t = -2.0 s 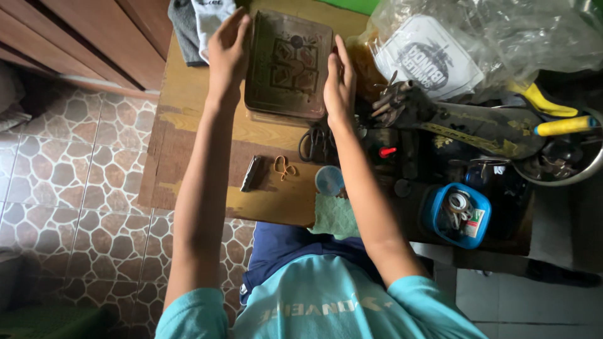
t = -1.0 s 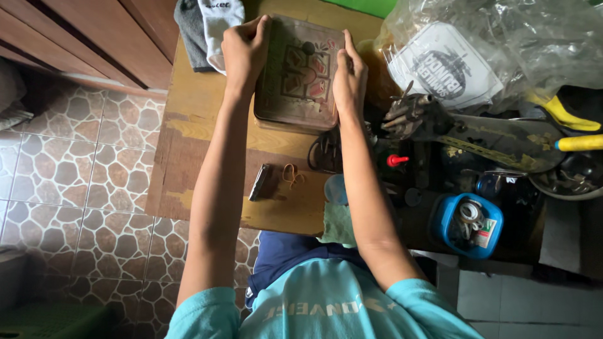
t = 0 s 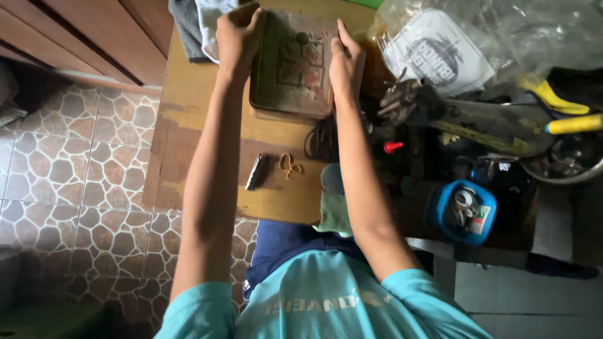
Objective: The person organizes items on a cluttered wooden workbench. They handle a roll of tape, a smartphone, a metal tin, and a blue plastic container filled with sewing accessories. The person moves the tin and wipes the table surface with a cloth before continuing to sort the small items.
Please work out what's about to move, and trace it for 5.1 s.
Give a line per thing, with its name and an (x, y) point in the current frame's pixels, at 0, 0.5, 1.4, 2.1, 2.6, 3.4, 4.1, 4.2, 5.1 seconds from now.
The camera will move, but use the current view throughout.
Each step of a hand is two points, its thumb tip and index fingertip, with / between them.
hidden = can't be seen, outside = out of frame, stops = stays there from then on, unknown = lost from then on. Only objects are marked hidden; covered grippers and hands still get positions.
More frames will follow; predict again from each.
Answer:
square brown metal tin: (293, 64) (287, 85) stops
light green cloth: (335, 214) (335, 214) (335, 214) (335, 214) (360, 214) (359, 217) (366, 223) (367, 224) (362, 221)
left hand: (260, 10)/(255, 3) (263, 91)/(261, 65) (297, 182)/(309, 143) (395, 202)/(400, 181) (364, 232)/(376, 217) (355, 237)/(361, 227) (356, 232)/(362, 219) (359, 230)/(366, 215) (352, 191)/(345, 164)
right hand: (337, 37)/(340, 19) (287, 116)/(300, 78) (297, 206)/(290, 168) (384, 204)/(392, 188) (381, 225)/(385, 211) (373, 228)/(377, 220) (386, 234)/(391, 228) (384, 233)/(389, 226) (375, 215)/(378, 209)

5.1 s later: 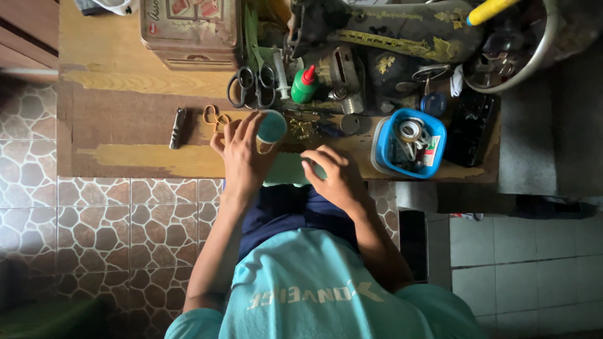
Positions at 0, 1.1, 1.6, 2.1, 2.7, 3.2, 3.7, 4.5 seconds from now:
round blue needle case: (270, 126) (301, 143) (295, 143) (296, 142) (304, 139) (303, 147) stops
left hand: (282, 143)/(263, 112) (296, 161)/(277, 117) (299, 158)/(294, 140) (301, 161)/(299, 143) (298, 162)/(285, 124) (299, 165)/(293, 140) (303, 167)/(294, 135) (297, 168)/(298, 144)
right hand: (304, 162)/(305, 155) (319, 152)/(312, 132) (311, 154)/(309, 136) (307, 154)/(313, 138) (319, 149)/(321, 128) (303, 167)/(315, 131) stops

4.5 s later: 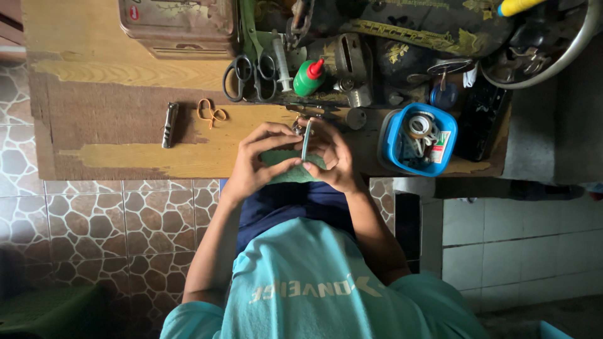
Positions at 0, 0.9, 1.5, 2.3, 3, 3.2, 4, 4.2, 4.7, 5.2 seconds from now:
round blue needle case: (306, 139) (300, 147) (298, 146) (306, 131) (299, 138) stops
left hand: (297, 164)/(298, 140) (296, 156)/(291, 127) (297, 167)/(291, 124) (291, 149)/(286, 122) (306, 162)/(288, 114) (301, 166)/(287, 117) (302, 165)/(286, 116) (301, 165)/(288, 118) (302, 166)/(286, 119) (298, 166)/(286, 114)
right hand: (306, 166)/(314, 119) (307, 171)/(302, 134) (304, 171)/(308, 132) (313, 156)/(324, 114) (301, 167)/(315, 133) (302, 167)/(311, 135) (304, 152)/(305, 151) (306, 152)/(305, 149) (307, 155)/(304, 156) (310, 156)/(309, 151)

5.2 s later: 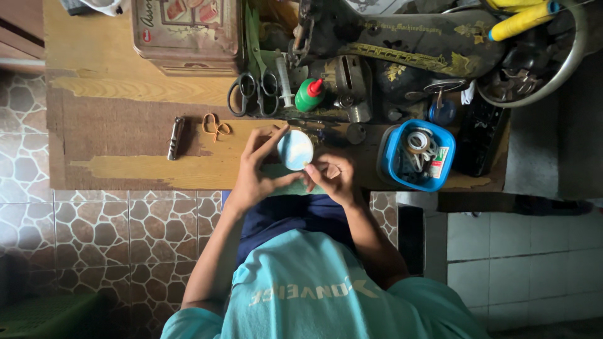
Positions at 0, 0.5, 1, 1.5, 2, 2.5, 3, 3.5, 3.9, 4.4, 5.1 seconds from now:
left hand: (298, 179)/(287, 129) (302, 177)/(286, 134) (302, 168)/(284, 127) (295, 170)/(281, 127) (294, 177)/(284, 129) (285, 157)/(279, 136) (285, 158)/(278, 133) (284, 156)/(276, 133) (287, 156)/(276, 130) (285, 154)/(276, 133) (282, 149)/(270, 133)
right hand: (310, 169)/(309, 164) (313, 166)/(309, 166) (312, 166)/(315, 154) (304, 168)/(320, 128) (297, 171)/(314, 132) (306, 163)/(316, 128) (315, 161)/(317, 134) (306, 162)/(316, 128) (302, 164)/(314, 131) (301, 169)/(315, 137) (299, 172)/(309, 141)

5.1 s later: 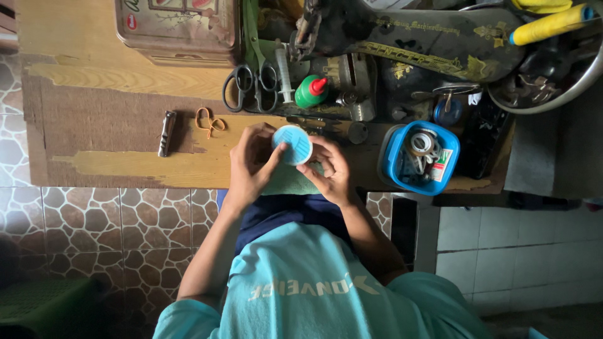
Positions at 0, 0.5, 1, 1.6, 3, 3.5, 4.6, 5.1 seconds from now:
round blue needle case: (292, 145) (300, 139) (298, 141) (303, 138) (300, 143) (301, 144) (301, 140) (301, 137)
left hand: (284, 147)/(272, 129) (283, 149)/(280, 128) (283, 149)/(280, 128) (283, 151)/(281, 125) (294, 170)/(283, 130) (295, 170)/(283, 130) (289, 162)/(279, 128) (284, 155)/(284, 138)
right hand: (301, 169)/(313, 137) (307, 163)/(323, 129) (306, 166)/(319, 134) (311, 162)/(316, 139) (308, 169)/(355, 126) (305, 168)/(348, 116) (312, 163)/(325, 132) (316, 161)/(325, 134)

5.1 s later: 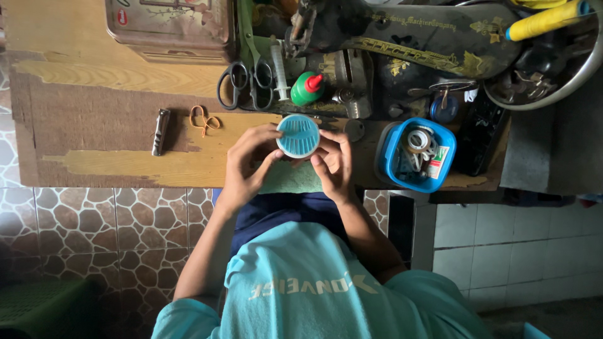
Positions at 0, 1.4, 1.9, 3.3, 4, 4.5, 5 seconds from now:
round blue needle case: (298, 136) (289, 130) (288, 139) (301, 135) (294, 133) (293, 135) (283, 131)
left hand: (281, 154)/(281, 137) (291, 156)/(267, 117) (293, 164)/(269, 126) (294, 167)/(281, 121) (292, 160)/(277, 118) (292, 161)/(276, 118) (277, 155)/(262, 112)
right hand: (313, 160)/(321, 132) (304, 164)/(314, 130) (307, 164)/(314, 133) (309, 160)/(311, 145) (308, 154)/(321, 125) (310, 160)/(329, 123) (303, 165)/(307, 129)

